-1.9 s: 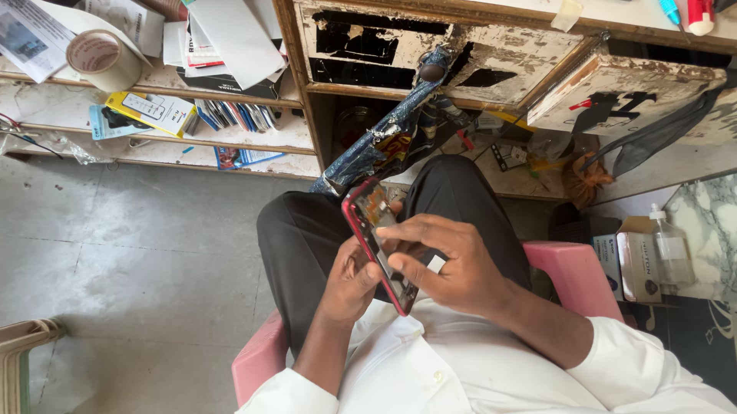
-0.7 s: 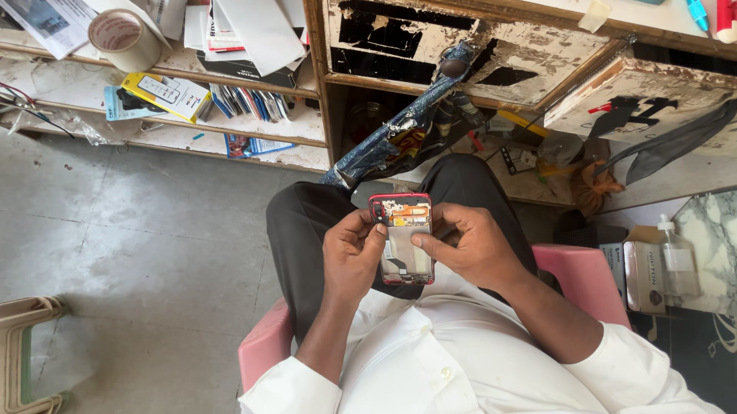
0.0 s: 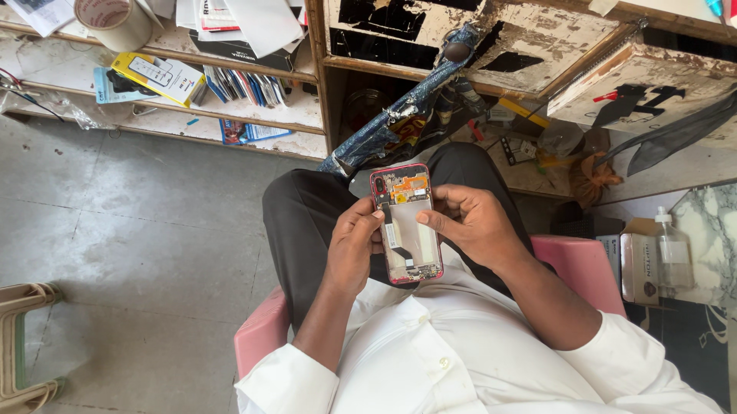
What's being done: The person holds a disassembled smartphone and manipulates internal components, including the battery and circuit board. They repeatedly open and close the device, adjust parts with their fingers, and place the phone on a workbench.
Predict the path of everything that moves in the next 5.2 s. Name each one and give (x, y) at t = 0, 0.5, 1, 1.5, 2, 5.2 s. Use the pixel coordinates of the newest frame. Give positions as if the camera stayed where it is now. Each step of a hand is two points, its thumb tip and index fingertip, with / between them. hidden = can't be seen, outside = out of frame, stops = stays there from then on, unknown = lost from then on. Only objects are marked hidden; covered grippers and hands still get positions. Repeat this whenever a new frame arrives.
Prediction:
red smartphone with back removed: (407, 223) (408, 225) (414, 219) (412, 208) stops
left hand: (379, 213)/(397, 203) (373, 206)/(392, 199) (391, 214)/(408, 202) (394, 216)/(409, 204) (398, 219)/(411, 204) (421, 232)/(380, 171)
right hand: (421, 217)/(416, 205) (419, 212)/(421, 180) (407, 219)/(412, 210) (409, 219)/(410, 211) (407, 219)/(411, 219) unknown

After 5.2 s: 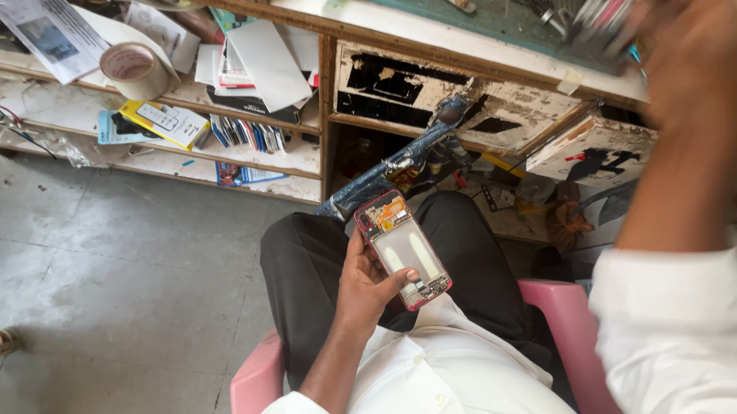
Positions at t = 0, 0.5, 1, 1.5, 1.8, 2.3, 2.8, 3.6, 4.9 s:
red smartphone with back removed: (403, 250) (407, 254) (402, 263) (395, 263) (390, 259) (400, 257) (407, 263) (417, 245) (404, 260)
black POWER phone battery: hidden (415, 253) (404, 270) (399, 270) (394, 267) (404, 269) (409, 275) (419, 254) (408, 271)
left hand: (416, 274)/(376, 215) (427, 288)/(380, 214) (426, 278)/(379, 215) (404, 256)/(373, 215) (384, 248)/(365, 213) (399, 255)/(380, 215) (406, 257)/(394, 219) (368, 245)/(379, 215) (387, 251)/(391, 242)

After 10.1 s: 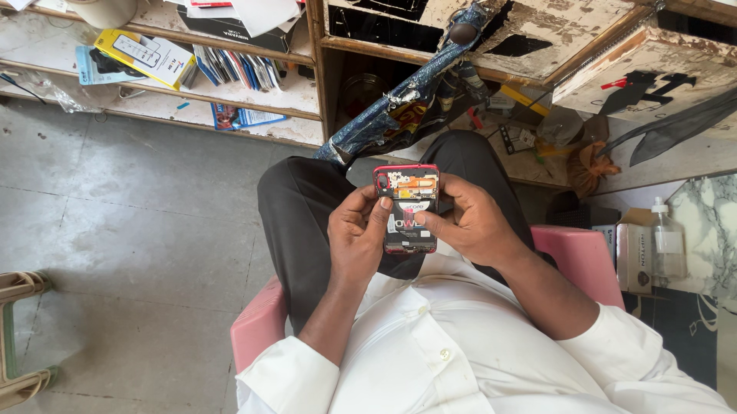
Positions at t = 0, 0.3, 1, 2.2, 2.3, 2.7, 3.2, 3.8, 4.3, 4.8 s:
red smartphone with back removed: (408, 209) (406, 212) (412, 208) (414, 209) (414, 208) (425, 206) (432, 207) stops
black POWER phone battery: (409, 222) (407, 225) (412, 220) (413, 221) (414, 220) (427, 216) (432, 219) stops
left hand: (388, 199)/(394, 189) (387, 200)/(393, 191) (393, 199)/(397, 186) (395, 200)/(398, 185) (397, 199)/(399, 185) (408, 205)/(406, 181) (416, 210)/(412, 182) (418, 212)/(413, 183) (419, 213)/(414, 187) (421, 216)/(418, 189)
right hand: (418, 218)/(411, 187) (417, 221)/(408, 191) (422, 216)/(414, 186) (421, 215)/(413, 187) (420, 215)/(412, 185) (410, 211)/(413, 180) (427, 200)/(422, 181) (425, 200)/(425, 184) stops

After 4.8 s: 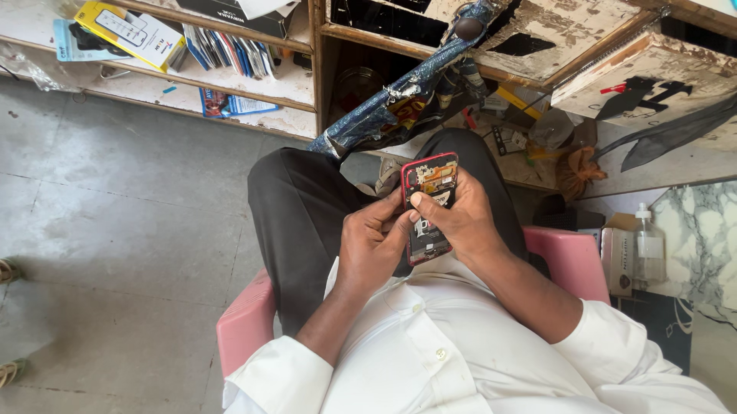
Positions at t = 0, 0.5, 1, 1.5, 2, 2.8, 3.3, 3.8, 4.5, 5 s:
left hand: (415, 213)/(413, 186) (412, 207)/(409, 180) (414, 209)/(411, 180) (413, 210)/(410, 182) (411, 211)/(408, 183) (414, 212)/(409, 182) (416, 216)/(414, 186) (409, 207)/(408, 179) (396, 201)/(401, 180) (401, 205)/(401, 179)
right hand: (416, 198)/(422, 185) (420, 196)/(419, 175) (420, 196)/(423, 177) (416, 196)/(421, 179) (418, 198)/(419, 177) (419, 197)/(422, 177) (418, 199)/(426, 178) (416, 200)/(420, 175) (406, 203)/(408, 171) (407, 200)/(408, 172)

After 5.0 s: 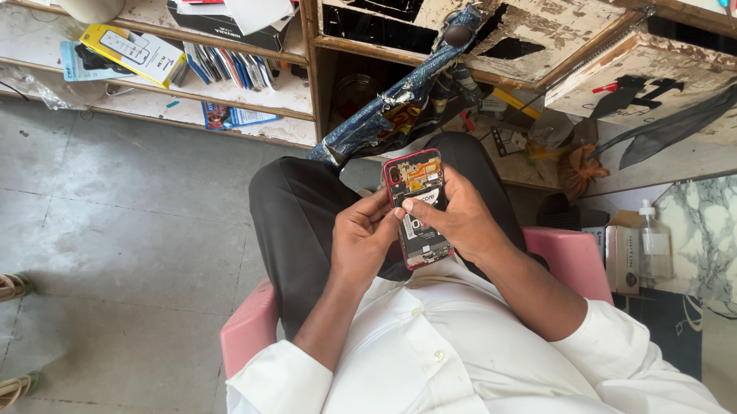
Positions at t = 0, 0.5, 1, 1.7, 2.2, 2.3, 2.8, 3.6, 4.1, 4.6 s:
right hand: (406, 205)/(406, 177) (413, 201)/(412, 180) (415, 200)/(419, 181) (419, 199)/(413, 175) (419, 196)/(419, 177) (419, 196)/(420, 177) (415, 195)/(419, 177) (424, 195)/(408, 182) (429, 193)/(419, 185) (431, 190)/(418, 181)

